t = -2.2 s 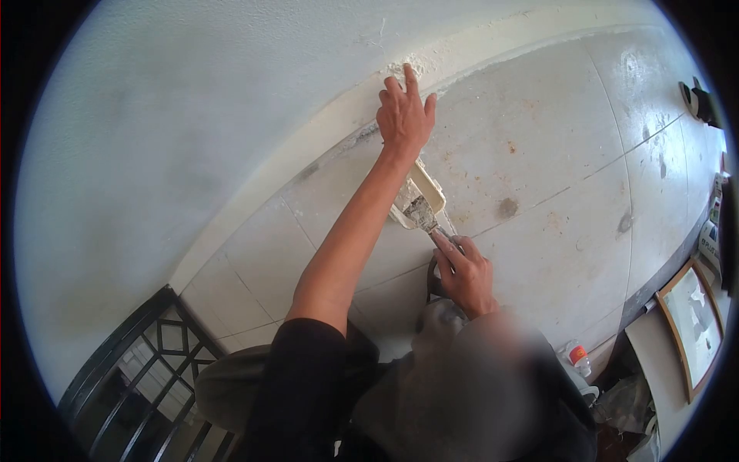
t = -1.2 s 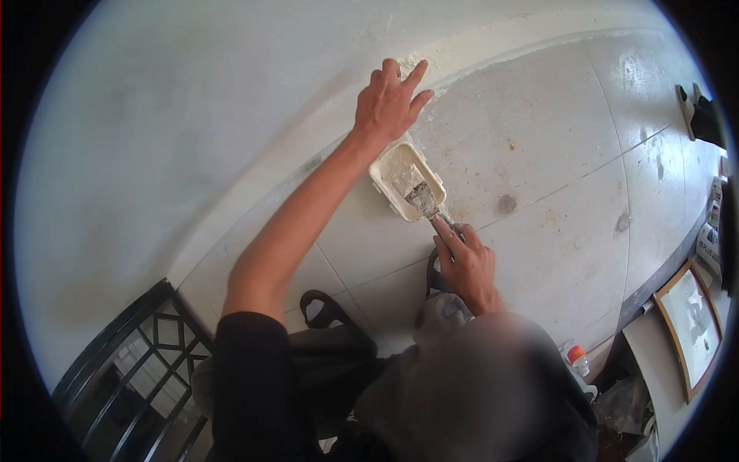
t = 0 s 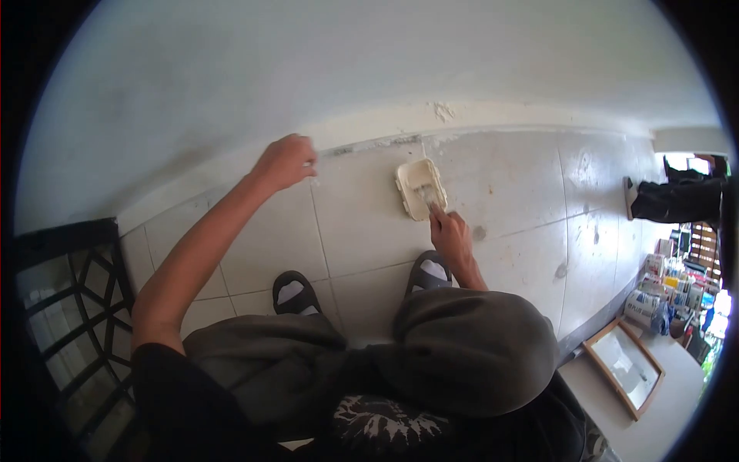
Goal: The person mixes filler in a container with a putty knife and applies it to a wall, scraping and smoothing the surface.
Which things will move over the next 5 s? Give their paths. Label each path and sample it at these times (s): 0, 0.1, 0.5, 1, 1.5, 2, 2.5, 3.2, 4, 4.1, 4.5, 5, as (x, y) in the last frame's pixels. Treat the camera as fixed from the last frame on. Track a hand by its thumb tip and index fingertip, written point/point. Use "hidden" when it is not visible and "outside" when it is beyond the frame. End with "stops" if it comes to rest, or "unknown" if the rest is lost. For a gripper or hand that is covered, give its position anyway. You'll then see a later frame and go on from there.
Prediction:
left hand: (311, 173)/(308, 165) (324, 171)/(320, 165) (317, 188)/(320, 161) (293, 142)/(247, 147) (290, 127)/(247, 152) (333, 124)/(274, 138) (389, 121)/(335, 122) (365, 118)/(317, 126) (331, 124)/(321, 127) (326, 133)/(319, 135) stops
right hand: (433, 217)/(432, 205) (434, 223)/(434, 211) (431, 222)/(431, 210) (433, 222)/(433, 208) (437, 226)/(437, 209) (433, 228)/(433, 210) (434, 230)/(434, 211) (436, 232)/(436, 214) (435, 229)/(437, 214) (434, 228)/(435, 212) (436, 227)/(435, 219) (440, 232)/(440, 219)

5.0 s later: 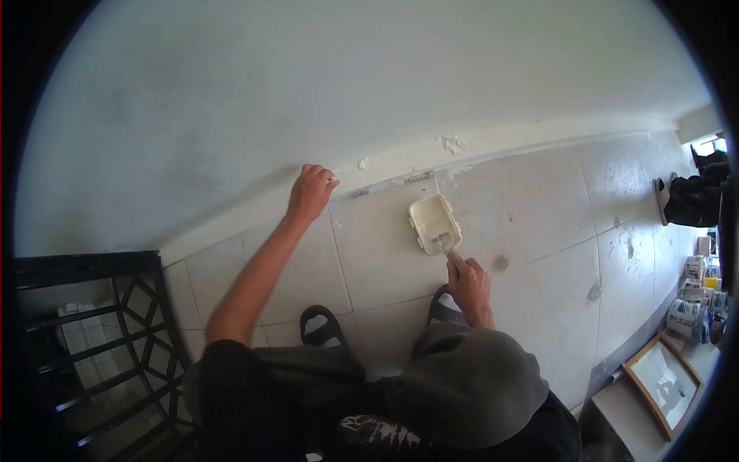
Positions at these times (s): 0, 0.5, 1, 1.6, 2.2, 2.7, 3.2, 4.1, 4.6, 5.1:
putty knife with dark handle: (447, 252) (441, 244) (440, 240) (439, 232) (444, 237) (439, 242) (444, 242) (446, 250) stops
left hand: (335, 183)/(329, 178) (281, 210)/(277, 206) (293, 201)/(288, 199) (291, 201)/(284, 194) (289, 197)/(288, 192) (296, 205)/(289, 200) (296, 198)/(291, 195) (299, 209)/(289, 212) (298, 222)/(293, 216) (308, 216)/(303, 211)
right hand: (451, 266)/(451, 253) (445, 258)/(446, 245) (445, 254)/(444, 242) (442, 249)/(443, 236) (446, 250)/(447, 241) (444, 253)/(444, 243) (450, 258)/(451, 246) (457, 264)/(456, 253) (460, 267)/(458, 257) (454, 267)/(454, 257)

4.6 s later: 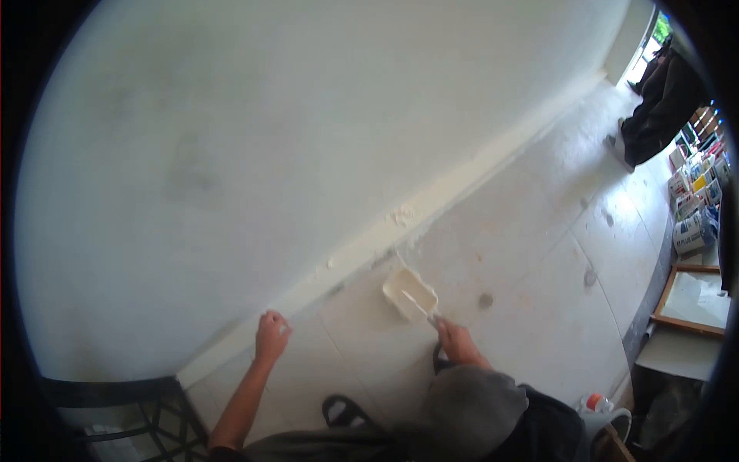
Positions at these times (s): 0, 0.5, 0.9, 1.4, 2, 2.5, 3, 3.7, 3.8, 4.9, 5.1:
putty knife with dark handle: (428, 315) (426, 316) (423, 318) (430, 319) (433, 301) (398, 111) (306, 93) (328, 104) (329, 109) (327, 87) (332, 94)
left hand: (291, 331)/(285, 326) (298, 323)/(292, 320) (295, 326)/(288, 326) (294, 320)/(287, 323) (297, 331)/(293, 326) (303, 341)/(298, 331) (298, 347)/(292, 337) (294, 342)/(286, 331) stops
right hand: (441, 324)/(437, 315) (434, 326)/(433, 317) (433, 328)/(431, 319) (443, 323)/(435, 328) (452, 302)/(444, 327) (435, 146)/(388, 131) (314, 133)/(319, 94) (339, 139)/(335, 100) (344, 147)/(343, 109) (355, 97)/(333, 116) (361, 104)/(338, 121)

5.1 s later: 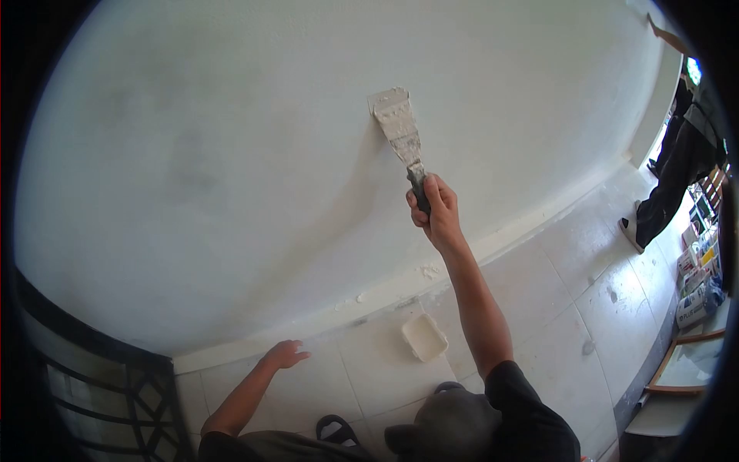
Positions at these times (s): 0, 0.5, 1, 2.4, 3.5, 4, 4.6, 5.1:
putty knife with dark handle: (413, 163) (410, 164) (413, 172) (415, 166) (453, 250) (446, 364) (447, 361) (459, 368)
right hand: (432, 175)/(413, 183) (425, 174)/(407, 183) (429, 182)/(416, 197) (434, 179)/(418, 195) (469, 266)/(455, 274) (451, 376)/(454, 368) (455, 377)/(453, 363) (469, 378)/(465, 366)

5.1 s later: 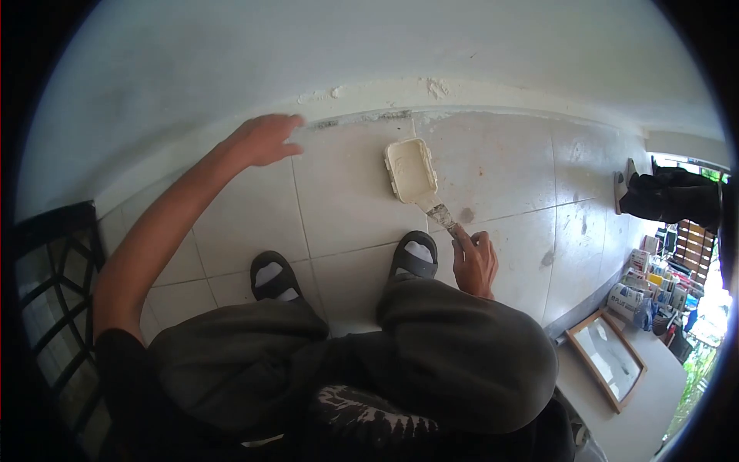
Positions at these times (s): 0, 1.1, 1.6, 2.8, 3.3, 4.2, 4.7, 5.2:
putty knife with dark handle: (449, 225) (432, 214) (442, 228) (458, 202) (457, 199) (457, 201) (454, 187) (460, 190)
left hand: (297, 147)/(296, 124) (413, 211)/(373, 172) (410, 203)/(369, 170) (407, 196)/(395, 201) (409, 201)/(404, 201) (414, 203)/(409, 206) stops
right hand: (458, 244)/(459, 227) (449, 221)/(441, 242) (463, 233)/(459, 257) (470, 212)/(469, 201) (466, 206)/(464, 202) (465, 207)/(464, 204) (469, 199)/(467, 189) (470, 196)/(469, 193)

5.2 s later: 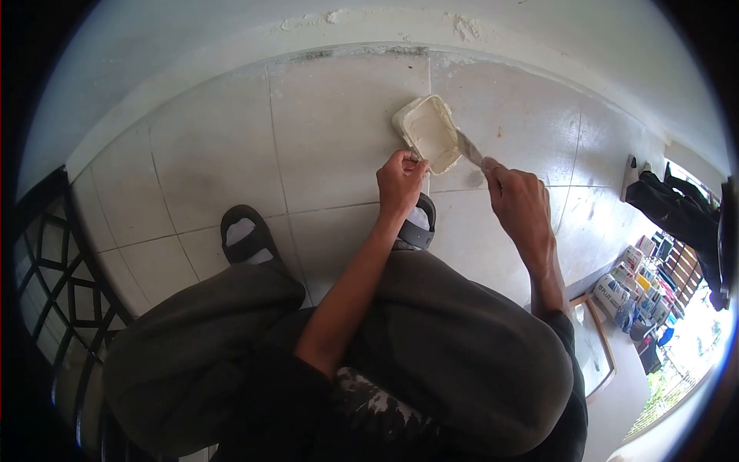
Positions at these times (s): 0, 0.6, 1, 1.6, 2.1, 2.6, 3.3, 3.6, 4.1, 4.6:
putty knife with dark handle: (480, 162) (464, 174) (457, 159) (455, 163) (494, 141) hidden hidden hidden hidden hidden
cream plastic filler container: (428, 134) (429, 133) (414, 117) (398, 98) stops
left hand: (424, 162)/(418, 161) (422, 162)/(415, 162) (405, 144)/(397, 144) (388, 124)/(382, 124) (380, 109)/(360, 121) (236, 101)/(214, 86) (186, 151)/(171, 140) (198, 144)/(185, 135) (195, 132)/(181, 124) (193, 133)/(179, 123)
right hand: (492, 173)/(490, 167) (479, 182)/(477, 175) (472, 195)/(476, 172) (486, 193)/(470, 170) (509, 182)/(493, 163) unknown

